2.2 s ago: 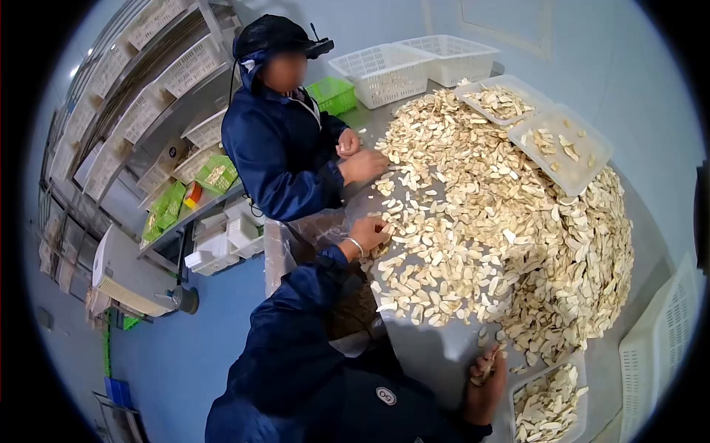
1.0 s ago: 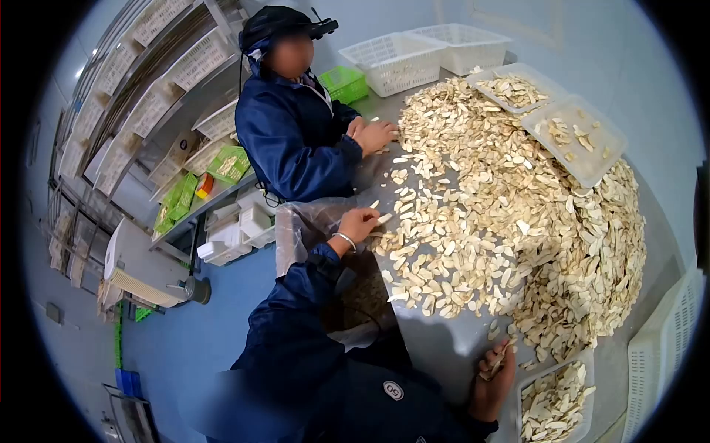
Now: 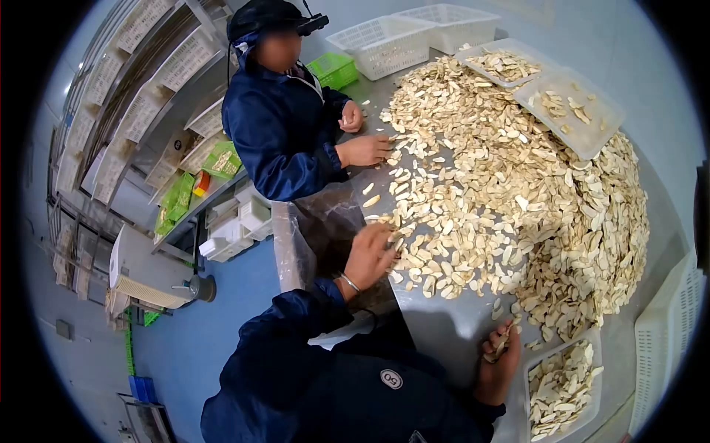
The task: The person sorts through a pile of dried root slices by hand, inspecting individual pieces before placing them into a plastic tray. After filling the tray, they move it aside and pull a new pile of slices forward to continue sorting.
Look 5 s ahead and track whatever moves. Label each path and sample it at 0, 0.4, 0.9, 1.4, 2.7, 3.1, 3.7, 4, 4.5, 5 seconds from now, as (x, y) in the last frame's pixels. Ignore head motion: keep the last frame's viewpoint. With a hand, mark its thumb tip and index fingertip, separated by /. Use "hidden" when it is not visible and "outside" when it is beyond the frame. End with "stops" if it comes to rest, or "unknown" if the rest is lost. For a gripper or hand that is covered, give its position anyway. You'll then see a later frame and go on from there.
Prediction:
small batch of loose root slices: (437, 255) (446, 249) (452, 238) (440, 220) (377, 222) (369, 204) stops
left hand: (395, 256)/(394, 235) (409, 256)/(411, 249) (461, 294)/(466, 287) (484, 275)/(492, 253) (454, 266)/(460, 248) (402, 243)/(405, 236) (426, 217)/(430, 212) (438, 229)/(441, 218) (469, 232)/(473, 212) (443, 210)/(441, 205)

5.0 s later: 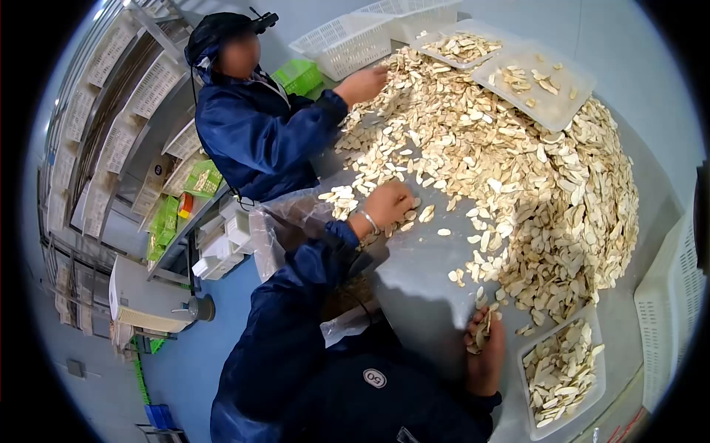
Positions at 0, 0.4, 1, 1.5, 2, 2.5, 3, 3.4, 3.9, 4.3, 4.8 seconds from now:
pale dried root slice: hidden hidden hidden (445, 205) (447, 207) (441, 189) (433, 105) hidden hidden hidden hidden
left hand: (411, 203)/(410, 199) (446, 178)/(446, 157) (442, 216)/(439, 210) (447, 208)/(448, 206) (445, 219)/(442, 215) (442, 199)/(443, 199) (439, 114)/(434, 97) (426, 241)/(434, 229) (436, 220)/(435, 217) (427, 223)/(427, 221) (433, 261)/(437, 259)
right hand: (496, 313)/(484, 311) (497, 314)/(486, 310) (498, 312)/(488, 310) (499, 317)/(490, 312) (501, 317)/(491, 313) (502, 317)/(492, 313) (502, 317)/(492, 313) (503, 313)/(492, 309) (502, 316)/(497, 305) (498, 316)/(492, 309) (500, 315)/(494, 311)

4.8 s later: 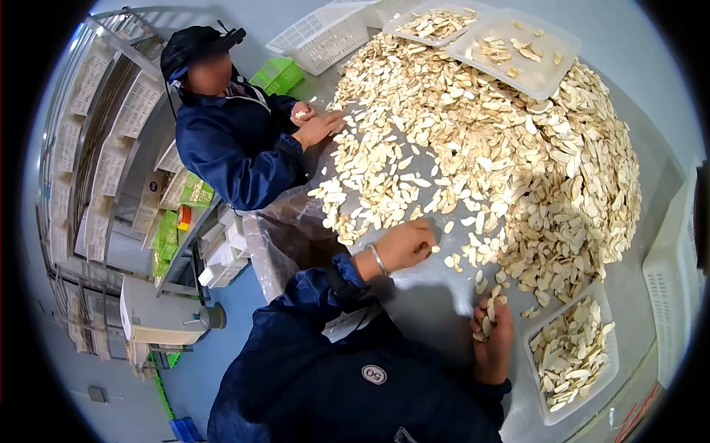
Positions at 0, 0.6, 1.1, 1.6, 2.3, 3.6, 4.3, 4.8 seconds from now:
small batch of loose root slices: (338, 208) (318, 202) (327, 215) (342, 223) stops
left hand: (426, 248)/(430, 246) (364, 209)/(366, 203) (353, 204)/(352, 193) (363, 226)/(362, 222) (364, 205)/(367, 202) (381, 220)/(380, 210) (374, 215)/(377, 201) (379, 213)/(383, 208)

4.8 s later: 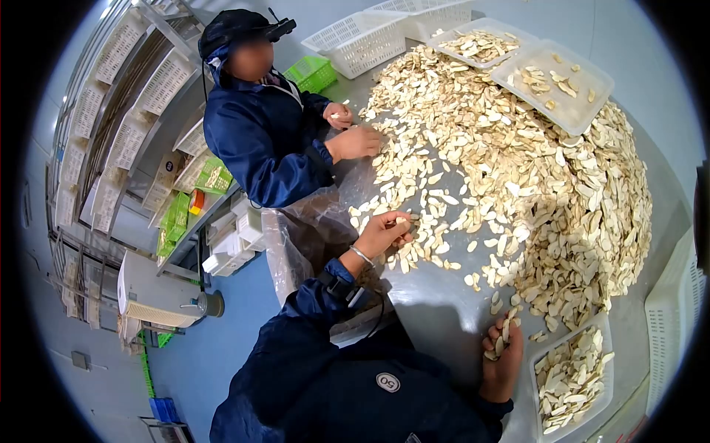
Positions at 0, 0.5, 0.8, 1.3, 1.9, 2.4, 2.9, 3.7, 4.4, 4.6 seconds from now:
small batch of loose root slices: (416, 238) (416, 238) (416, 238) (416, 238) (396, 211) (397, 203) (419, 212) stops
pale dried root slice: (403, 220) (416, 229) (481, 282) hidden hidden hidden hidden hidden hidden hidden
left hand: (407, 224)/(411, 220) (416, 230)/(422, 224) (466, 251)/(493, 262) (428, 258)/(429, 252) (453, 250)/(454, 232) (421, 225)/(424, 215) (465, 246)/(467, 238) (447, 212)/(448, 213) (431, 239)/(427, 246) (431, 249)/(426, 251)

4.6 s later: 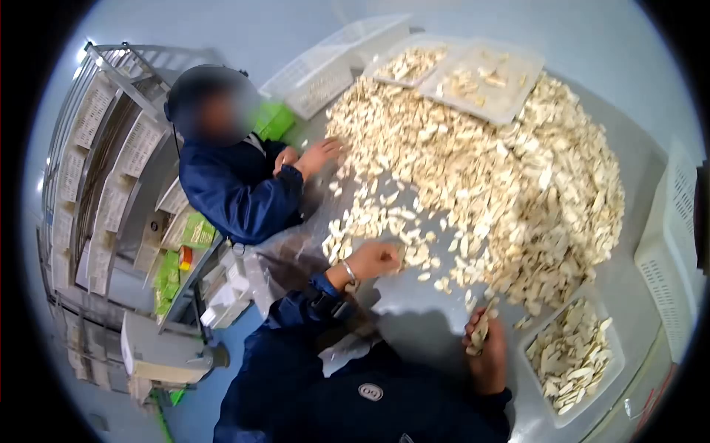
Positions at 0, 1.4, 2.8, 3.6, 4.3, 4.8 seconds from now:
handful of dried root slices: (479, 331) (480, 331) (480, 332) (481, 332) (490, 335) (607, 403)
pale dried root slice: hidden (402, 244) (414, 256) (363, 248) (490, 310) hidden
left hand: (396, 263)/(392, 266) (407, 246)/(406, 239) (418, 264)/(413, 257) (366, 233)/(373, 238) (463, 282)/(477, 290) (448, 297)/(456, 304)
right hand: (493, 314)/(481, 313) (492, 313)/(482, 311) (492, 314)/(482, 311) (492, 313)/(482, 311) (506, 316)/(493, 314) (621, 407)/(625, 385)

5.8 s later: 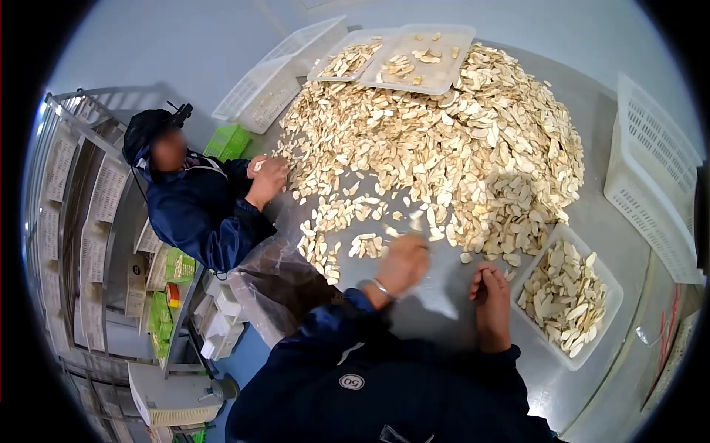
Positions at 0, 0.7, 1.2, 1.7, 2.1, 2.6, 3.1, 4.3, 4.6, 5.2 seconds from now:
left hand: (426, 261)/(424, 256) (434, 243)/(434, 240) (472, 245)/(471, 237) (461, 251)/(471, 238) (465, 254)/(476, 238) (454, 250)/(461, 229) (460, 257)/(469, 234) (463, 258)/(467, 240) (455, 252)/(454, 245) (462, 261)/(462, 247)
right hand: (486, 271)/(478, 269) (475, 274)/(465, 269) (471, 271)/(461, 270) (472, 268)/(462, 268) (474, 269)/(464, 272) (472, 270)/(463, 270) (471, 268)/(461, 267) (467, 269)/(457, 268) (470, 268)/(458, 268) (474, 273)/(467, 270)

